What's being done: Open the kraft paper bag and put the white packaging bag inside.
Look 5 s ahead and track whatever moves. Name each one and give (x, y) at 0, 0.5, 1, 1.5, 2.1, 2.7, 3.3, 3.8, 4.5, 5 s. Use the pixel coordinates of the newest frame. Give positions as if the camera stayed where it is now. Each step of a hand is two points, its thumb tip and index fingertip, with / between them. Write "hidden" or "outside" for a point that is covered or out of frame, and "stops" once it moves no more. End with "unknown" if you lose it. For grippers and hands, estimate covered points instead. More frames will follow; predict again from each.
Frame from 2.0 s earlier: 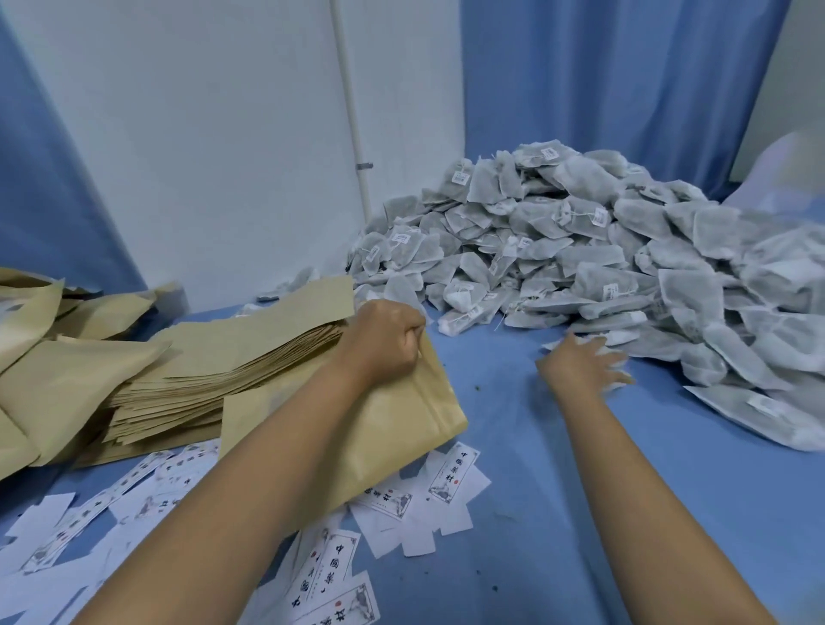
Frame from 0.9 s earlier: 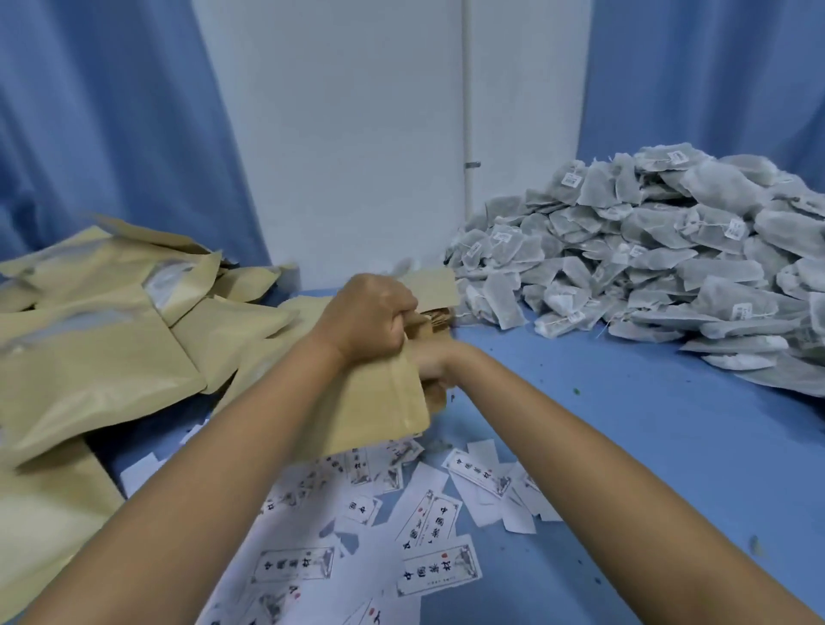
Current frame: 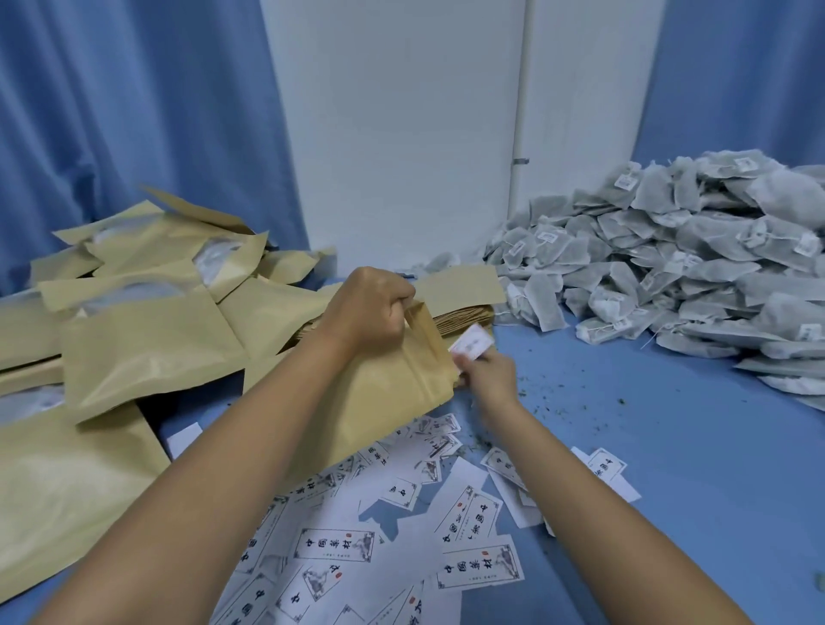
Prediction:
kraft paper bag: (361, 393) (382, 404) (380, 397) (374, 380) (416, 289) (418, 326) (416, 332) (417, 330) (415, 336) (413, 340)
left hand: (385, 304)/(384, 312) (431, 318)/(430, 330) (405, 299)/(403, 315) (430, 296)/(435, 308) (401, 323)/(374, 325) (405, 377)/(400, 364) (407, 379)/(401, 362) (411, 382)/(409, 367) (412, 378)/(408, 364) (399, 358)/(404, 373)
right hand: (459, 363)/(456, 365) (424, 335)/(426, 345) (438, 379)/(441, 379) (446, 277)/(417, 310) (483, 303)/(472, 298) (482, 354)/(487, 361) (471, 356)/(479, 366) (455, 364)/(460, 376) (445, 369)/(445, 378) (445, 364)/(442, 380)

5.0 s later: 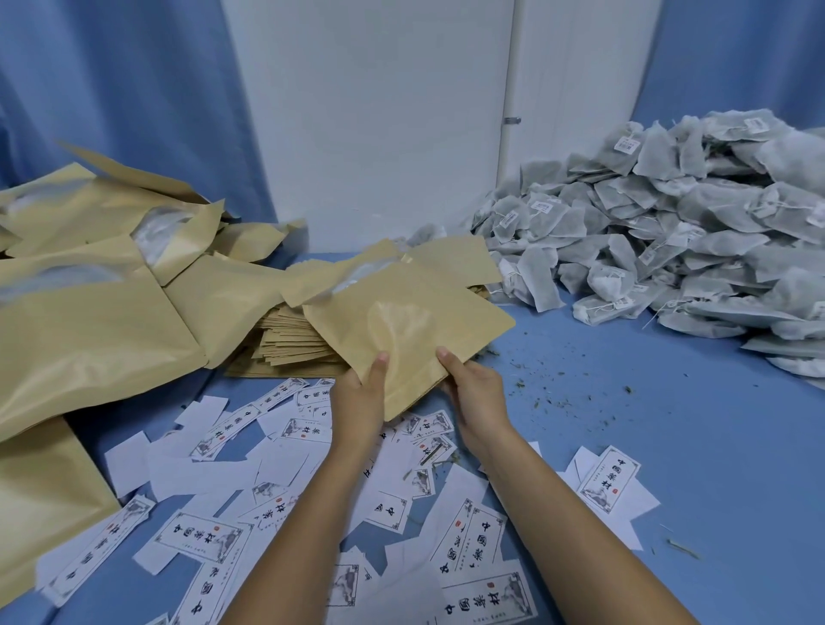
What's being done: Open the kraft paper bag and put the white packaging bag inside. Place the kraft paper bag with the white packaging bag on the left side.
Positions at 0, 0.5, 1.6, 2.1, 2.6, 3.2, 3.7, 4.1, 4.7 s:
kraft paper bag: (397, 329) (396, 326) (404, 328) (406, 324) (409, 322) (356, 257) (83, 257) outside outside
kraft paper bag: (464, 259) (464, 259) (464, 259) (464, 259) (464, 259) (464, 259) (464, 259) (464, 259) (385, 280)
left hand: (382, 350)/(387, 367) (380, 349)/(395, 362) (375, 343)/(389, 357) (380, 343)/(387, 368) (378, 343)/(380, 367) (294, 265)/(278, 252) outside outside (358, 326)/(353, 297)
right hand: (436, 355)/(431, 373) (417, 368)/(428, 385) (433, 360)/(437, 364) (469, 343)/(480, 353) (492, 339)/(495, 342) (448, 285)/(452, 274) (159, 284)/(149, 260) (42, 304)/(39, 308) (420, 314)/(415, 312)

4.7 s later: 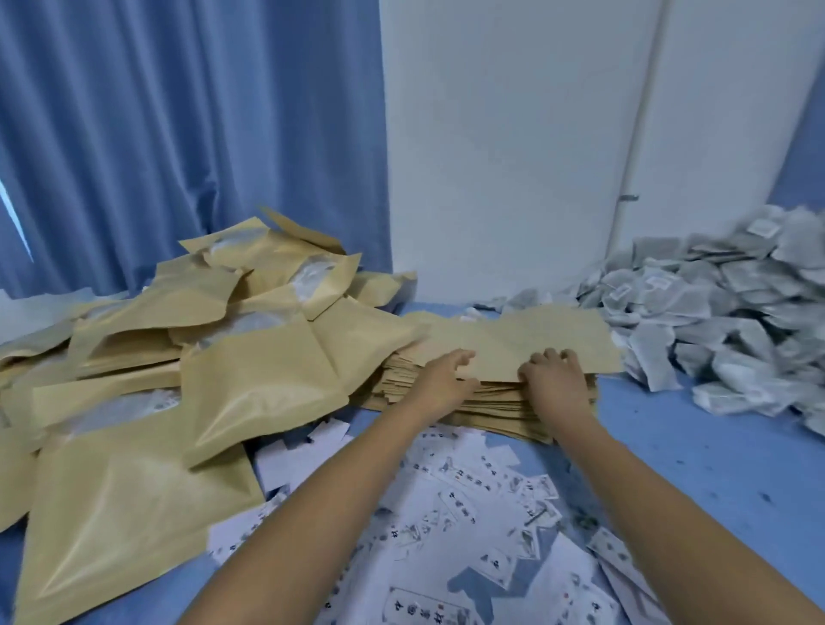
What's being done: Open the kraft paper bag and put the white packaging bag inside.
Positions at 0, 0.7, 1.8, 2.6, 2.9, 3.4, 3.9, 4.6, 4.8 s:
kraft paper bag: (509, 341) (554, 493) (550, 485) (557, 420) (667, 488) (743, 482) (751, 481) (714, 466) (615, 448)
bunch of white sachets: hidden hidden hidden hidden hidden outside outside (813, 445) (751, 429)
left hand: (476, 379)/(472, 352) (637, 461)/(622, 446) (646, 461)/(649, 471) (805, 411)/(742, 435) outside/(762, 430) outside outside outside (819, 450)/(732, 435)
right hand: (532, 376)/(525, 373) (652, 462)/(646, 467) (679, 484)/(673, 495) (710, 466)/(705, 476) outside outside outside (765, 436)/(802, 453) (741, 445)/(763, 435)

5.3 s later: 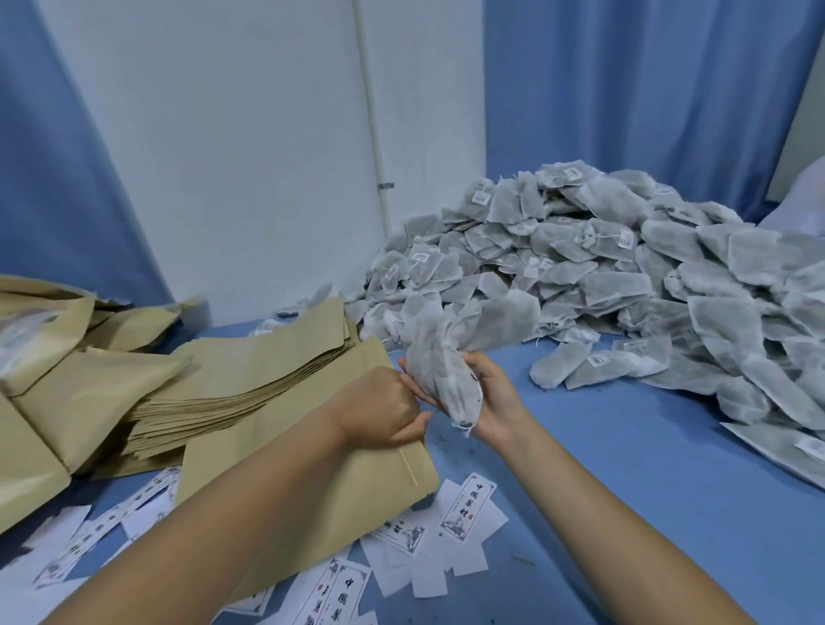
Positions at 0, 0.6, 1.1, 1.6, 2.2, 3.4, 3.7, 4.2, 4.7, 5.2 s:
kraft paper bag: (309, 464) (253, 453) (290, 448) (350, 433) (405, 423) (70, 474) (72, 500) (97, 521) (98, 541) (100, 542)
bunch of white sachets: (445, 361) (408, 422) hidden hidden hidden hidden hidden hidden hidden hidden
bunch of white sachets: (583, 366) (583, 366) (583, 366) (583, 366) (565, 360) hidden hidden hidden hidden hidden
left hand: (426, 401)/(388, 418) (396, 345)/(372, 379) (369, 319)/(357, 358) (442, 330)/(418, 354) (515, 344)/(476, 360) (297, 384)/(253, 400) (177, 380)/(149, 410) (189, 386)/(162, 420) (191, 378)/(182, 417) (210, 387)/(188, 423)
right hand: (446, 360)/(411, 357) (375, 426)/(368, 426) unknown

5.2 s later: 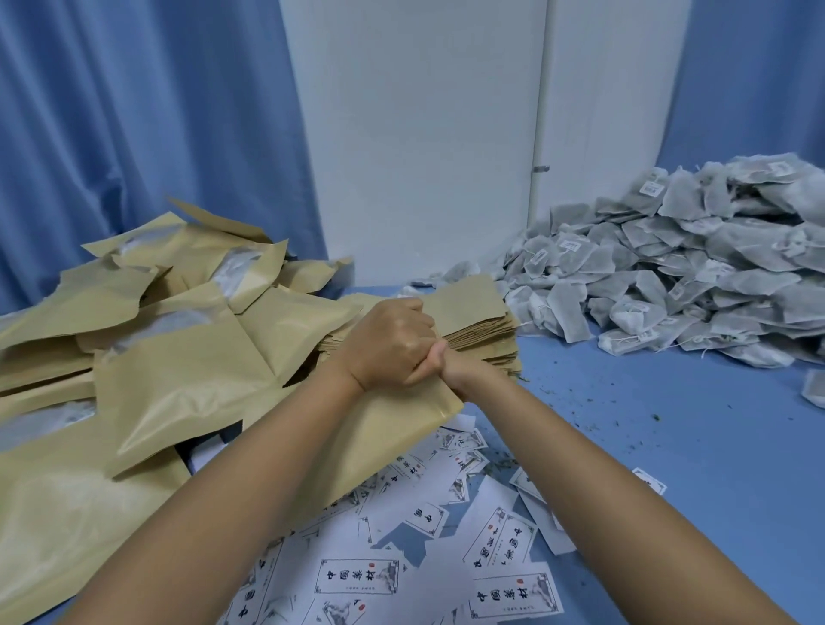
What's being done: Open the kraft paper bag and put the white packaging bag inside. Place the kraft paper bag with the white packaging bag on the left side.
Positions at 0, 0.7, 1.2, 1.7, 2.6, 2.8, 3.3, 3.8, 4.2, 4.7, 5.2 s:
kraft paper bag: (355, 432) (361, 350) (457, 324) (441, 329) (446, 333) (454, 337) (457, 343) (460, 340) (452, 338) (342, 304) (71, 227)
left hand: (443, 327)/(415, 354) (484, 356)/(477, 357) (441, 367)/(444, 361) (429, 394)/(419, 376) (434, 398)/(426, 378) (433, 393)/(431, 392) (427, 389)/(438, 422) (426, 387)/(416, 413) (411, 390)/(423, 404) (282, 361)/(293, 349) outside/(44, 289)
right hand: (405, 362)/(390, 359) (444, 302)/(445, 302) (505, 352)/(505, 337) (503, 367)/(505, 369) (464, 385)/(469, 386) (469, 382)/(476, 394) (442, 401)/(446, 404) (487, 376)/(493, 386) (522, 373)/(515, 373) (429, 351)/(421, 336) (188, 261)/(181, 279)

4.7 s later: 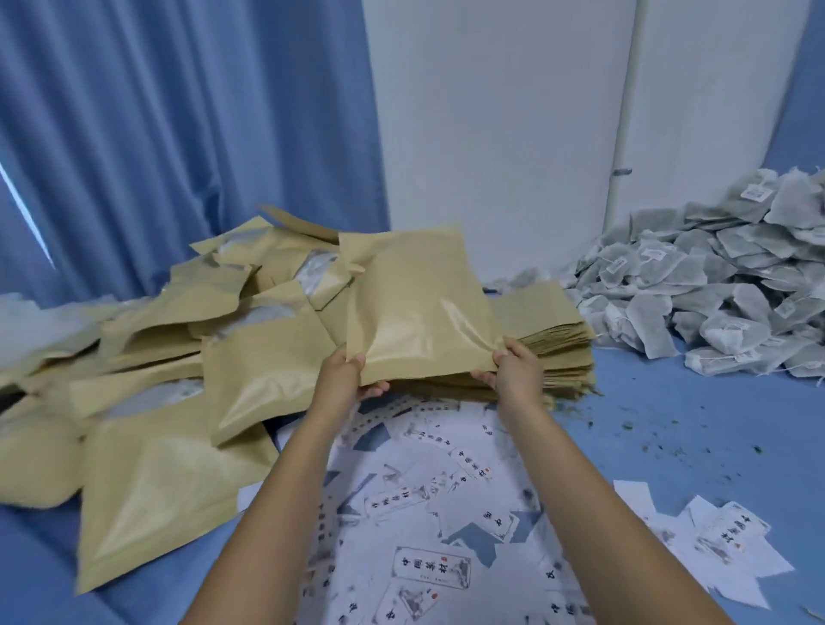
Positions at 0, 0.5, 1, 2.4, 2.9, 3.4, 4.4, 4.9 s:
kraft paper bag: (415, 307) (193, 230) (152, 257) hidden hidden hidden hidden hidden
kraft paper bag: (531, 309) (531, 309) (531, 309) (468, 466) (481, 461) (486, 453) (467, 423) (465, 348)
left hand: (358, 357)/(368, 347) (132, 265)/(169, 283) (329, 339)/(336, 340) (572, 379)/(566, 409) (575, 386)/(567, 399) (582, 390)/(574, 398) (593, 369)/(591, 385) (675, 361)/(672, 375)
right hand: (498, 357)/(491, 341) (283, 262)/(275, 278) (350, 344)/(339, 336) (583, 405)/(566, 415) (596, 402)/(573, 395) (600, 407)/(578, 391) (605, 405)/(601, 396) unknown

